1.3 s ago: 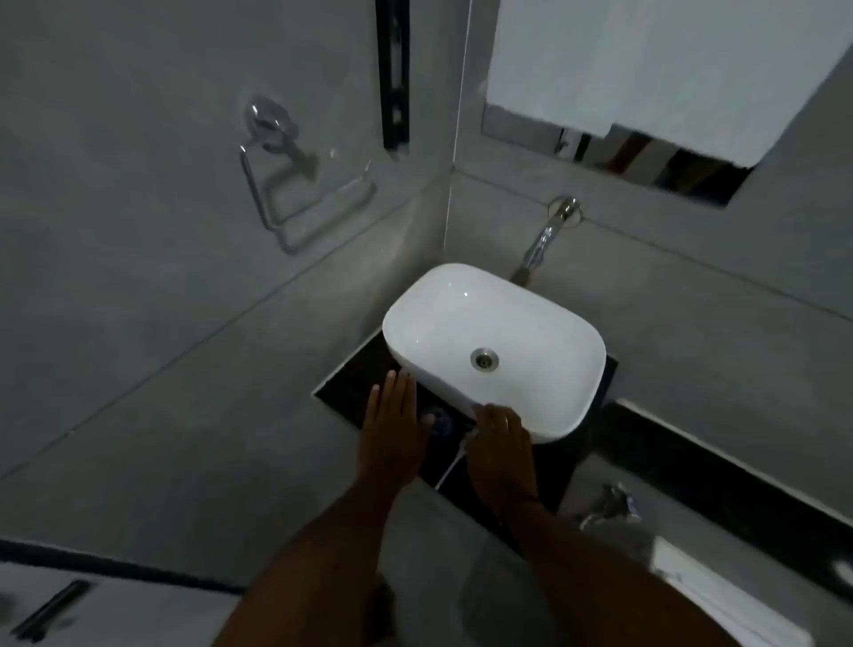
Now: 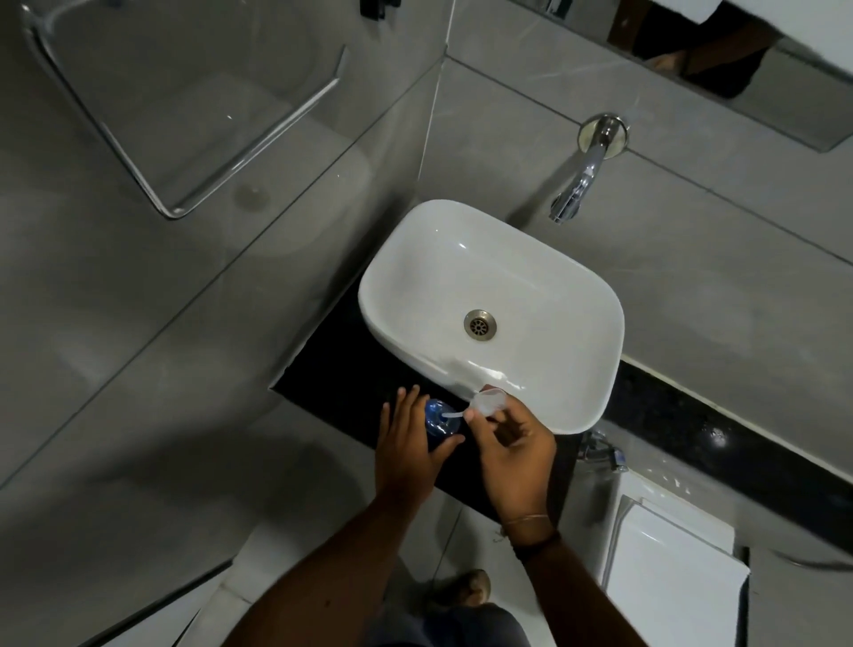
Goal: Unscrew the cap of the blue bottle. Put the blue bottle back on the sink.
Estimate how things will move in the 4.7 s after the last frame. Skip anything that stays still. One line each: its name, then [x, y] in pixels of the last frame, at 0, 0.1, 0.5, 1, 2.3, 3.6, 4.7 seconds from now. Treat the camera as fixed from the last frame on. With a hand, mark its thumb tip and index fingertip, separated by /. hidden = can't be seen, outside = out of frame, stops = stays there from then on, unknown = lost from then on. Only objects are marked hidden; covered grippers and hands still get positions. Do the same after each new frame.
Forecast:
blue bottle: [441, 420] [441, 420] [436, 417] [438, 415] [437, 410] [437, 422] [405, 397]
white pump cap with tube: [486, 402] [475, 402] [443, 416] [449, 415] [448, 410] [444, 420] [412, 390]
left hand: [459, 432]/[424, 396] [459, 430]/[424, 397] [441, 428]/[424, 399] [437, 428]/[423, 402] [433, 427]/[425, 403] [461, 435]/[423, 394] [423, 411]/[391, 373]
right hand: [473, 415]/[478, 395] [461, 416]/[466, 394] [437, 427]/[439, 402] [434, 436]/[459, 439] [418, 413]/[445, 414] [446, 422]/[430, 417] [426, 403]/[414, 394]

